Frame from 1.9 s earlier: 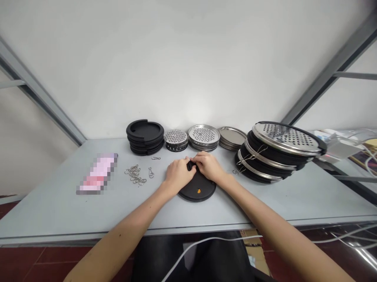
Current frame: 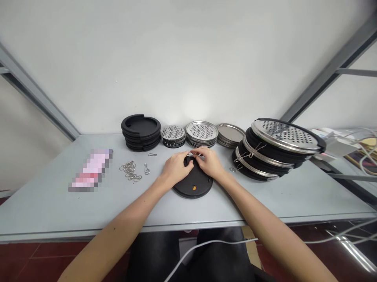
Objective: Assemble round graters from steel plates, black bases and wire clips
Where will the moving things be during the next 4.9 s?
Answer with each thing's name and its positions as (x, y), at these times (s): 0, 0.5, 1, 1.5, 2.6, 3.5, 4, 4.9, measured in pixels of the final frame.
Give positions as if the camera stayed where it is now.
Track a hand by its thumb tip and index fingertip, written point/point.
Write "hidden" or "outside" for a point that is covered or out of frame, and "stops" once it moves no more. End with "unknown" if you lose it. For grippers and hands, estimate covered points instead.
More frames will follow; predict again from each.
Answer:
round grater with black base: (193, 180) (194, 178) (193, 174) (192, 164) (192, 146) (191, 164) (182, 146) (189, 152)
left hand: (191, 161)/(193, 153) (187, 197)/(195, 162) (188, 195)/(195, 167) (185, 172)/(184, 153) (178, 154)/(179, 157) (182, 161)/(181, 161) (170, 149)/(174, 149) (180, 166)/(167, 134)
right hand: (196, 156)/(190, 154) (196, 152)/(193, 149) (196, 153)/(193, 152) (205, 141)/(197, 145) (208, 140)/(204, 140) (200, 144)/(197, 148) (203, 142)/(195, 150) (206, 140)/(198, 143)

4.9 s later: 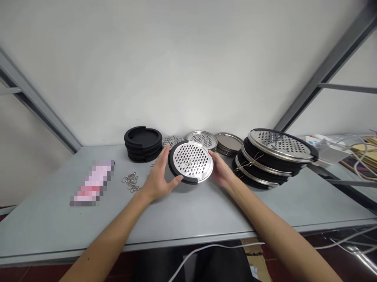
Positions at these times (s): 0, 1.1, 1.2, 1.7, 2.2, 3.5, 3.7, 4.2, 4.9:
round grater with black base: (191, 162) (186, 166) (185, 169) (185, 171) (185, 166) (282, 137) stops
left hand: (183, 177)/(170, 146) (179, 176)/(182, 167) (181, 179)/(185, 169) (184, 183)/(186, 170) (167, 170)/(171, 152) (174, 168)/(179, 169) (175, 168)/(179, 169) (175, 168)/(178, 169) (177, 172)/(179, 173)
right hand: (207, 151)/(199, 153) (199, 178)/(201, 151) (192, 190)/(189, 163) (193, 182)/(185, 171) (198, 180)/(192, 167) (292, 146)/(293, 133) (289, 149)/(289, 135) stops

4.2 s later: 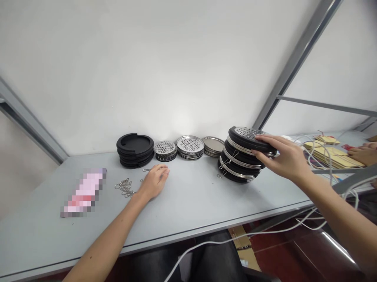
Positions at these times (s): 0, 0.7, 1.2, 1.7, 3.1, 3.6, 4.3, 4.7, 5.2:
right hand: (256, 150)/(255, 138) (255, 148)/(255, 137) (256, 149)/(257, 138) (256, 148)/(256, 138) (180, 169)/(176, 169) (191, 158)/(187, 154) (192, 158)/(191, 149) (201, 152)/(205, 144) (205, 147)/(208, 140)

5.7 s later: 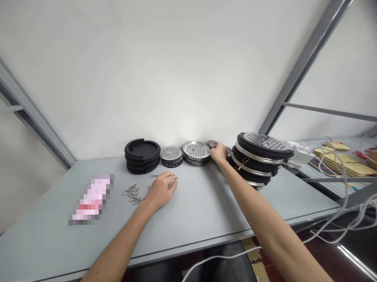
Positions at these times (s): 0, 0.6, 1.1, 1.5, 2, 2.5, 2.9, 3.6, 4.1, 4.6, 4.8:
plain steel plate: (219, 148) (191, 167) (193, 180) (188, 180) stops
small perforated steel disc: (171, 153) (171, 153) (171, 153) (171, 153) (171, 153) (171, 153) (172, 151) (174, 154) (183, 173) stops
left hand: (176, 180)/(179, 181) (167, 172)/(167, 161) (183, 192)/(184, 194) (176, 183)/(177, 177) (177, 171)/(175, 162) (177, 170)/(174, 160) (176, 169)/(172, 157) (175, 164)/(172, 153) (180, 174)/(183, 170) (183, 181)/(188, 174) (185, 183)/(189, 179)
right hand: (214, 149)/(213, 143) (202, 158)/(195, 158) (204, 162)/(200, 162) (194, 176)/(189, 176) (195, 174)/(191, 174) (194, 175)/(191, 176) (194, 174)/(191, 175) (194, 174)/(191, 175) (195, 172)/(191, 170) (194, 175)/(191, 164) (195, 173)/(192, 171)

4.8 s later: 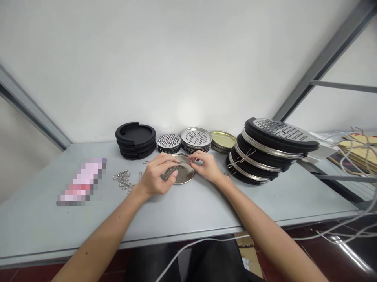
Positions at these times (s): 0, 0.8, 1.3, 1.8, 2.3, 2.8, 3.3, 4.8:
small perforated steel disc: (178, 164) (180, 167) (178, 167) (179, 167) (179, 168) (178, 168) (179, 168) (183, 174)
left hand: (175, 172)/(180, 169) (178, 183)/(175, 152) (178, 180)/(174, 153) (178, 179)/(176, 155) (181, 181)/(177, 158) (181, 181)/(176, 160) (181, 183)/(177, 161) (181, 195)/(181, 162)

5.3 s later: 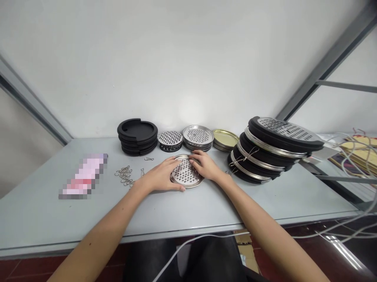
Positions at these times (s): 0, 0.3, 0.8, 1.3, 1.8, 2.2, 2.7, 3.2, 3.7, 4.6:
right hand: (191, 161)/(187, 159) (188, 163)/(187, 158) (188, 161)/(185, 160) (189, 159)/(186, 160) (189, 159)/(185, 161) (189, 159)/(185, 160) (189, 159)/(185, 160) (189, 158)/(186, 161) (195, 153)/(191, 155) (202, 147)/(198, 146)

